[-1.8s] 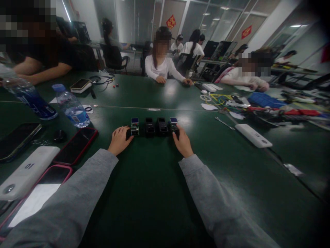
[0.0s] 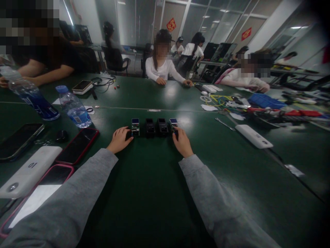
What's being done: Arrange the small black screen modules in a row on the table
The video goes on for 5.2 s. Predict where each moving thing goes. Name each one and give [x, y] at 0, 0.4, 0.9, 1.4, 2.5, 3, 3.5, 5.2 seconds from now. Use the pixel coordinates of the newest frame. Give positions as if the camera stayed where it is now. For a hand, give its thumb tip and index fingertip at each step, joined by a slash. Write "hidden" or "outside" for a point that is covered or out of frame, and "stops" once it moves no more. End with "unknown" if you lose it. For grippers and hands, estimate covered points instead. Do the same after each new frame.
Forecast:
green circuit board module with screen: [174, 127] [174, 127] [174, 127] [174, 127] [239, 151] [252, 168] [276, 200] [276, 200]
left hand: [131, 137]/[130, 132] [123, 133]/[123, 127] stops
right hand: [174, 134]/[173, 128] [174, 134]/[173, 128] [174, 133]/[173, 127] [174, 134]/[176, 124] [234, 156]/[242, 144] unknown

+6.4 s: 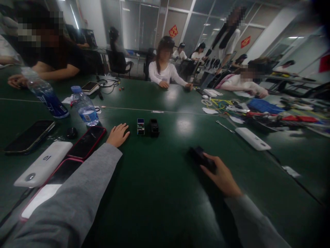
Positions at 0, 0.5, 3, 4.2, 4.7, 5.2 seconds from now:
black cased screen module: [203, 160] [144, 177] [271, 189] stops
right hand: [203, 167]/[204, 156] [150, 187]/[143, 175] [219, 157]/[232, 146] [154, 136]/[154, 129] [153, 135]/[154, 129] [158, 132]/[158, 125]

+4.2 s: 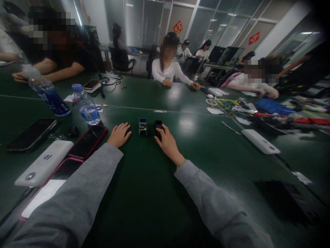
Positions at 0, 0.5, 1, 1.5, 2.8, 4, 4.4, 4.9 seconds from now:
black cased screen module: [158, 128] [158, 128] [160, 127] [162, 128] [255, 195] [235, 186] stops
green circuit board module with screen: [143, 126] [143, 126] [143, 126] [143, 126] [143, 126] [148, 126] stops
right hand: [156, 136]/[156, 129] [156, 136]/[156, 129] [161, 133]/[160, 125] [161, 132]/[164, 125] [247, 196]/[292, 188] [148, 130]/[148, 125] [151, 128]/[152, 126] [153, 127]/[152, 124]

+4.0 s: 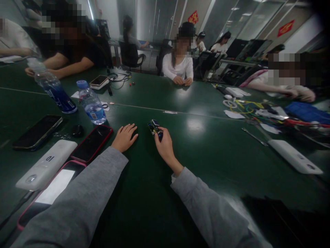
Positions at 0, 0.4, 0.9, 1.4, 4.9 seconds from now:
right hand: [156, 134]/[157, 128] [160, 131]/[160, 130] [162, 131]/[161, 127] [158, 128]/[164, 124] unknown

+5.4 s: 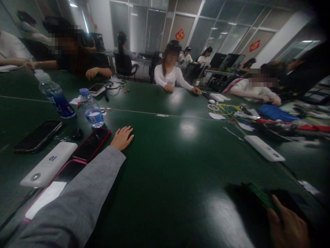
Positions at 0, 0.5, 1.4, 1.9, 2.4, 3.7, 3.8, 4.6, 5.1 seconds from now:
black cased screen module: [289, 202] [289, 202] [289, 202] [289, 202] hidden [165, 131] stops
black cased screen module: hidden [248, 195] [151, 131] stops
left hand: [133, 135]/[133, 129] [133, 135]/[133, 129] [133, 135]/[133, 129] [133, 135]/[133, 129] [133, 135]/[133, 129] [136, 133]/[135, 128] [143, 131]/[139, 125] [156, 139]/[156, 128] [156, 139]/[155, 124]
right hand: [269, 213]/[273, 193] [241, 196]/[252, 197] [145, 141]/[145, 131] unknown

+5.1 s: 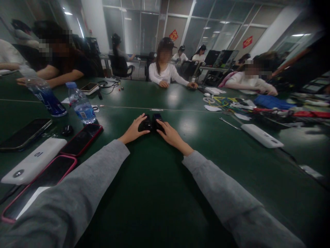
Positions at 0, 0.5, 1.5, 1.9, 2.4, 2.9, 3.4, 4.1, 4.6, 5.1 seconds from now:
black cased screen module: [158, 122] [155, 123] [155, 124] [157, 123] [157, 123] [159, 121] [159, 121] [159, 120] [175, 125] [177, 116]
left hand: [150, 131]/[148, 116] [148, 131]/[146, 117] [148, 132]/[146, 118] [149, 132]/[147, 118] [149, 132]/[147, 118] [137, 124]/[138, 118] [135, 126]/[135, 121] stops
right hand: [158, 130]/[156, 120] [156, 132]/[155, 121] [157, 131]/[154, 123] [158, 129]/[156, 122] [158, 129]/[157, 122] [160, 128]/[160, 121] [160, 127]/[160, 121] [156, 126]/[157, 116] [174, 130]/[174, 121] [176, 122]/[177, 114]

